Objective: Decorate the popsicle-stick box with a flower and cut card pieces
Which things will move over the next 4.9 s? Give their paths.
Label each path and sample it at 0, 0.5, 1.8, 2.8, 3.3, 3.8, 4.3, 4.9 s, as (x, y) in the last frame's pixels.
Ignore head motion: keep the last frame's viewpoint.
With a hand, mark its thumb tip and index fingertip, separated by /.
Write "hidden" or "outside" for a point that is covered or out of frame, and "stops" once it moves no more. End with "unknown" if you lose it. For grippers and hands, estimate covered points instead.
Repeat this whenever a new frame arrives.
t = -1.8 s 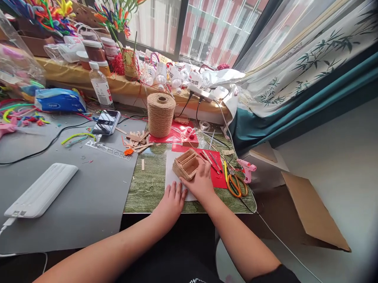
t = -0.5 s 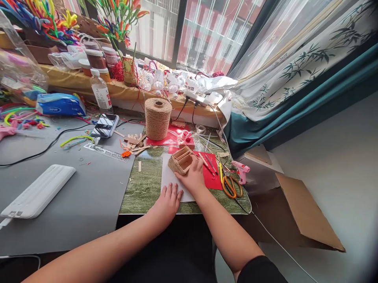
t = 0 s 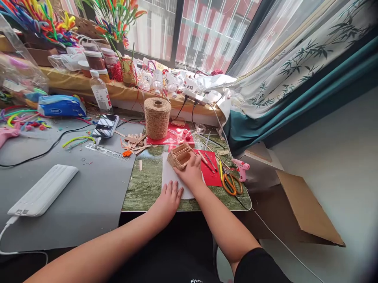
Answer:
twine-wrapped popsicle-stick box: (180, 156) (183, 157) (186, 169) (188, 166) (191, 167) (193, 167) (185, 165) (187, 161)
left hand: (175, 198)/(182, 188) (175, 199)/(183, 188) (177, 165)/(177, 158) (181, 177)/(175, 163) (176, 178)/(174, 167) (176, 177)/(177, 168) (183, 174)/(179, 156) (169, 154)/(171, 154)
right hand: (178, 170)/(191, 155) (179, 164)/(195, 149) (198, 160)/(186, 160) (196, 164)/(197, 155) (197, 169)/(203, 150) (199, 169)/(202, 151) (200, 157)/(186, 157) (202, 156)/(193, 155)

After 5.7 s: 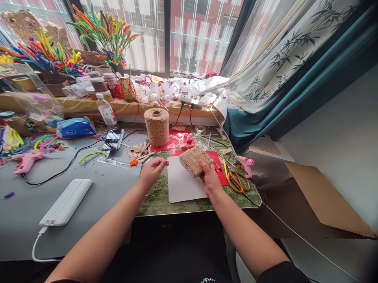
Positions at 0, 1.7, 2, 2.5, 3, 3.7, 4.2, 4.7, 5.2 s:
twine-wrapped popsicle-stick box: (196, 161) (199, 166) (201, 165) (199, 164) (198, 163) (194, 166) (194, 169) (186, 180) (194, 174)
left hand: (167, 163)/(169, 163) (176, 191)/(180, 184) (170, 171)/(172, 166) (185, 199)/(188, 191) (184, 198)/(188, 191) (187, 196)/(191, 182) (173, 175)/(178, 168) (169, 170)/(179, 166) (180, 182)/(178, 176)
right hand: (201, 161)/(202, 157) (207, 167)/(206, 162) (208, 167)/(207, 162) (207, 161)/(204, 160) (212, 158)/(200, 159) (209, 162)/(197, 162) (200, 174)/(206, 163) (191, 197)/(202, 158) (205, 175)/(197, 168)

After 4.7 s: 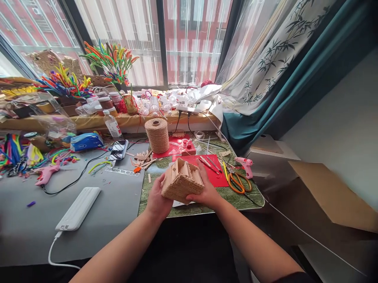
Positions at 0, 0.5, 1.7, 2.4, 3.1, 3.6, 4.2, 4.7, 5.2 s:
twine-wrapped popsicle-stick box: (182, 181) (190, 176) (187, 173) (176, 174) (172, 174) (173, 170) (174, 166) (172, 165) (168, 163)
left hand: (166, 173)/(176, 168) (177, 183)/(176, 178) (175, 183)/(174, 176) unknown
right hand: (187, 196)/(197, 161) (200, 175)/(193, 170) (194, 175)/(194, 166) (187, 186)/(190, 162) (192, 179)/(191, 168) (186, 190)/(186, 181) stops

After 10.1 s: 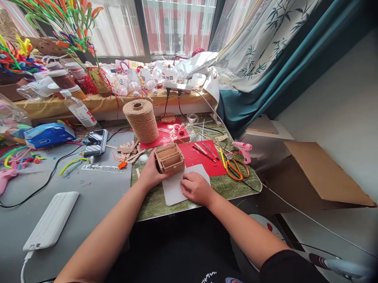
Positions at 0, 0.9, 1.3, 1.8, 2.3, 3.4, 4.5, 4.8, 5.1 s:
twine-wrapped popsicle-stick box: (169, 160) (165, 155) (166, 155) (165, 152) (174, 159) hidden (174, 160) (168, 149) (175, 157)
left hand: (173, 175)/(160, 149) (172, 171)/(148, 146) (173, 170)/(149, 147) (173, 167)/(150, 145) (180, 174)/(157, 151) unknown

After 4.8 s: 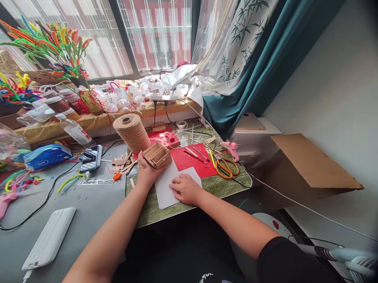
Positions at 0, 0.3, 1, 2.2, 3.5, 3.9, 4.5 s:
twine-wrapped popsicle-stick box: (157, 156) (164, 163) (155, 159) (155, 158) (146, 158) (152, 161) (162, 164)
left hand: (165, 169)/(141, 152) (170, 177)/(148, 157) (164, 173)/(140, 155) (162, 169)/(140, 152) (136, 158)/(149, 156) unknown

